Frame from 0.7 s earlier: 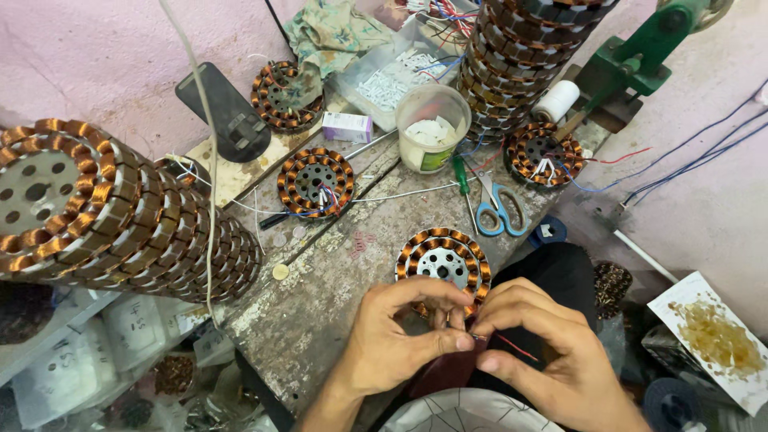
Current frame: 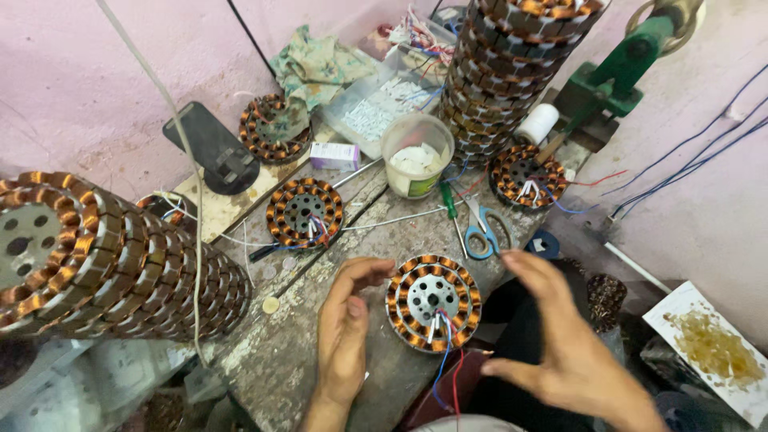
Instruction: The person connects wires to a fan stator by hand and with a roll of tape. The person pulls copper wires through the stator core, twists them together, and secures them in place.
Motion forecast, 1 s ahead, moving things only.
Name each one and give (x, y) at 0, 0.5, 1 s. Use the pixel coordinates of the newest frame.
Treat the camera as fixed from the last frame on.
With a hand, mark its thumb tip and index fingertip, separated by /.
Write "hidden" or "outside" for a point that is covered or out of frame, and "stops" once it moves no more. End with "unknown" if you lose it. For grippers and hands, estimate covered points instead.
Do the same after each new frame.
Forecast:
copper-wound fan stator with red and blue wires: (433, 302) (433, 294) (445, 286)
left hand: (360, 301)/(384, 268) (388, 270)/(385, 256) (368, 276)/(364, 265)
right hand: (480, 370)/(504, 258) (439, 355)/(427, 243) (449, 345)/(475, 219)

